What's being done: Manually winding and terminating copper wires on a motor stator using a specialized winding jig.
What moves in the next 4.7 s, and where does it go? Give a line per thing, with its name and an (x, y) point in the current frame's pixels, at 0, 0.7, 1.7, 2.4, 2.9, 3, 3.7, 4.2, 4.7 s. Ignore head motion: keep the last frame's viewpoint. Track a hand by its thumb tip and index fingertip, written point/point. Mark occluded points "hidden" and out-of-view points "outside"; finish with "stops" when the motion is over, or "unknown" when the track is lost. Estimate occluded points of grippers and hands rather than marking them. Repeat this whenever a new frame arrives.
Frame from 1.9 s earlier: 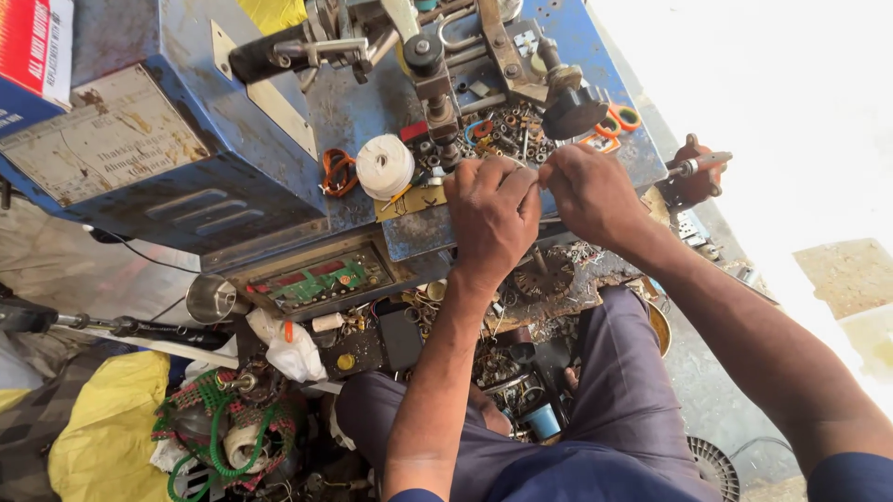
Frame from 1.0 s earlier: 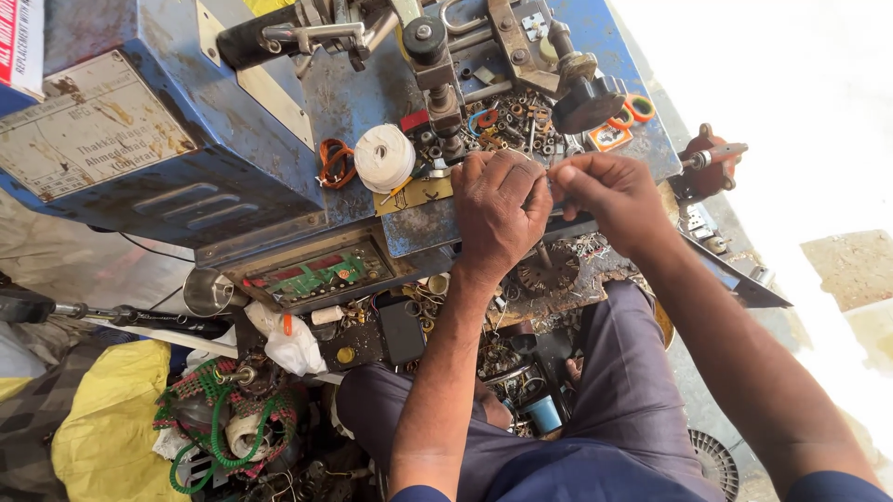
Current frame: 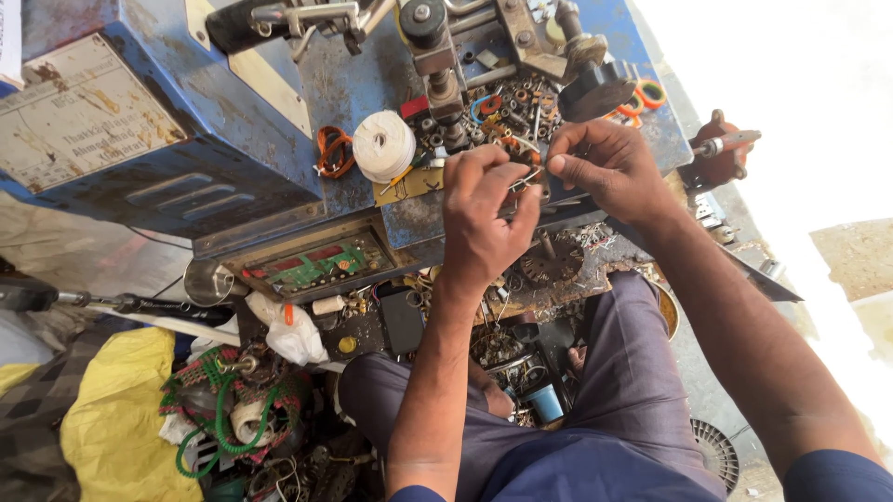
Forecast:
short white wire sleeve: (526, 179) (539, 169) hidden hidden hidden hidden hidden (532, 174) (544, 168)
left hand: (533, 188)/(523, 169) (537, 173)/(533, 166) (554, 163)/(553, 150) (550, 167)/(547, 150) (549, 159)/(540, 154) (548, 160)/(542, 157) (539, 177)/(543, 164) (540, 175)/(541, 155) (536, 176)/(542, 163)

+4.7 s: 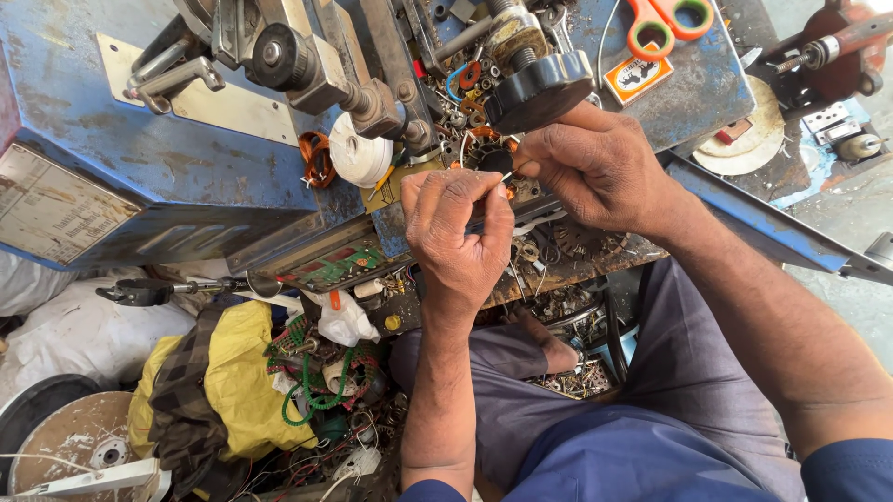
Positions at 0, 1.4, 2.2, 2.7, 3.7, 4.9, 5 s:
left hand: (499, 186)/(496, 176) (512, 176)/(500, 164) (512, 177)/(501, 160) (505, 186)/(499, 182) (501, 191)/(500, 182) (493, 206)/(481, 187) (496, 207)/(491, 193)

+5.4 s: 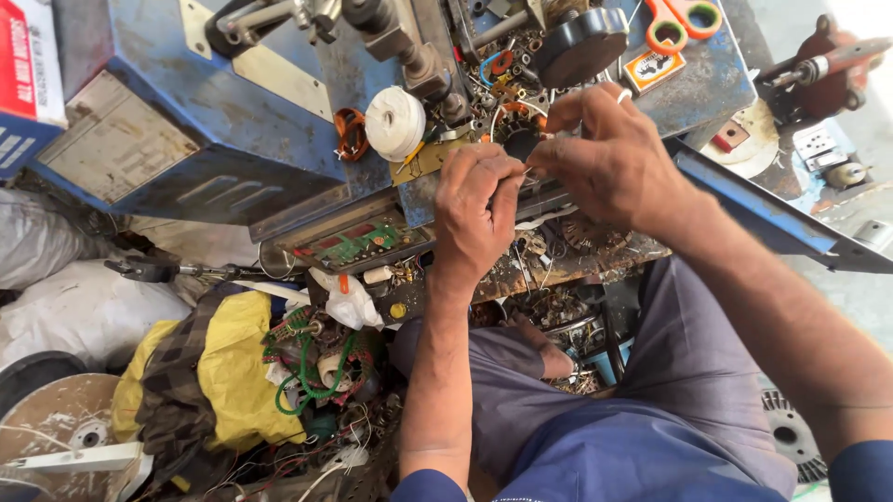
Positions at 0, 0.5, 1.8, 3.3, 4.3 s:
motor stator with copper windings: (520, 139) (520, 139) (544, 129) (574, 342) (563, 365)
left hand: (516, 171)/(515, 166) (508, 182)/(503, 168) (538, 170)/(548, 23) (499, 360)/(498, 332) (553, 439)/(520, 400)
right hand: (549, 167)/(540, 152) (577, 149)/(573, 141) (623, 275)/(626, 255) (611, 328)/(569, 282) (612, 356)/(558, 303)

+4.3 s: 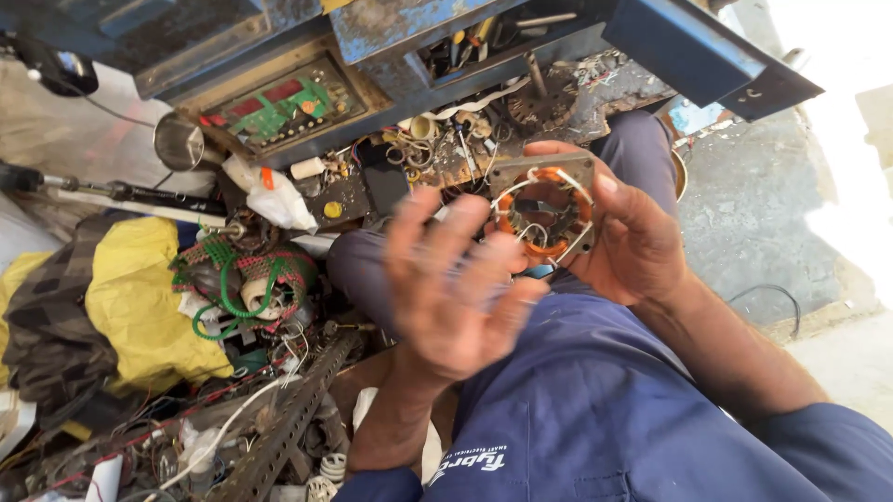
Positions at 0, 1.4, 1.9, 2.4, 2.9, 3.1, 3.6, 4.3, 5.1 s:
motor stator with copper windings: (543, 212) (559, 216) (531, 110) outside stops
left hand: (540, 283)/(503, 236) (508, 323)/(469, 283) (536, 173)/(518, 146) (517, 73)/(495, 58) outside outside outside outside outside
right hand: (605, 183)/(533, 148) (625, 167)/(532, 158) (575, 44)/(508, 75) (540, 63)/(552, 45) outside outside outside outside outside

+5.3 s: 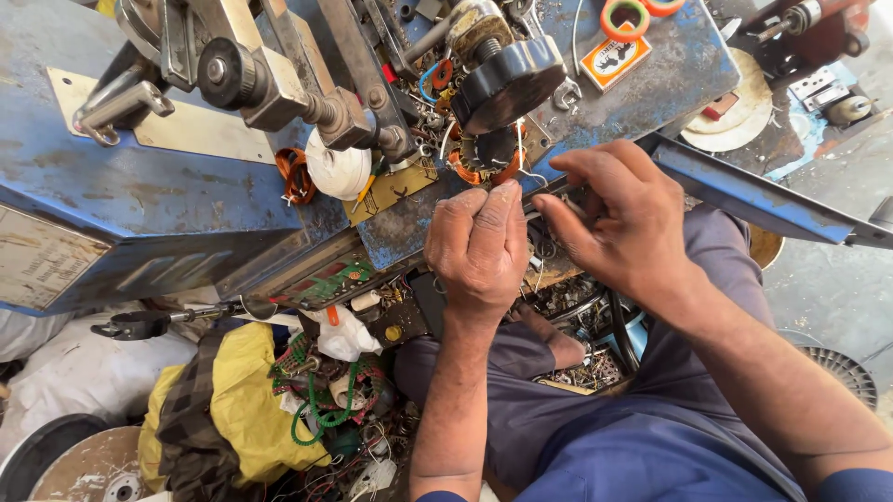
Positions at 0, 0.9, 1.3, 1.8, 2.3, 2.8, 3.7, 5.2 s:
short white wire sleeve: (534, 177) (546, 195) (548, 199) (547, 202) (545, 212) (543, 228) (541, 356) (515, 167)
left hand: (518, 189)/(511, 182) (513, 187)/(506, 184) (520, 196)/(499, 193) (519, 175)/(510, 174) (502, 180)/(485, 160) (472, 147)/(470, 112) (530, 362)/(525, 357) (477, 224)/(470, 227)
right hand: (544, 197)/(558, 165) (570, 211)/(577, 203) (572, 216)/(580, 208) (572, 219)/(579, 209) (572, 219)/(577, 211) (564, 241)/(568, 233) (557, 363)/(558, 350) (531, 181)/(537, 177)

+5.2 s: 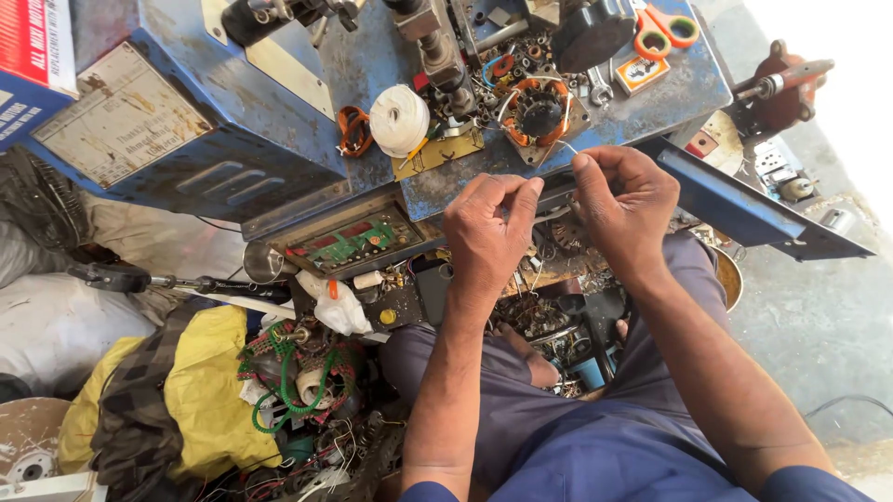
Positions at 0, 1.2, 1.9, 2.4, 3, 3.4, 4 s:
left hand: (536, 181)/(528, 185) (551, 109)/(550, 86) (548, 128)/(537, 100) (555, 134)/(538, 99) (570, 173)/(535, 170) (546, 153)/(535, 160) (518, 153)/(510, 156)
right hand: (581, 158)/(583, 159) (572, 155)/(574, 155) (565, 149)/(565, 140) (571, 138)/(558, 126) (558, 120)/(561, 122) (621, 101)/(618, 92) (576, 146)/(580, 137)

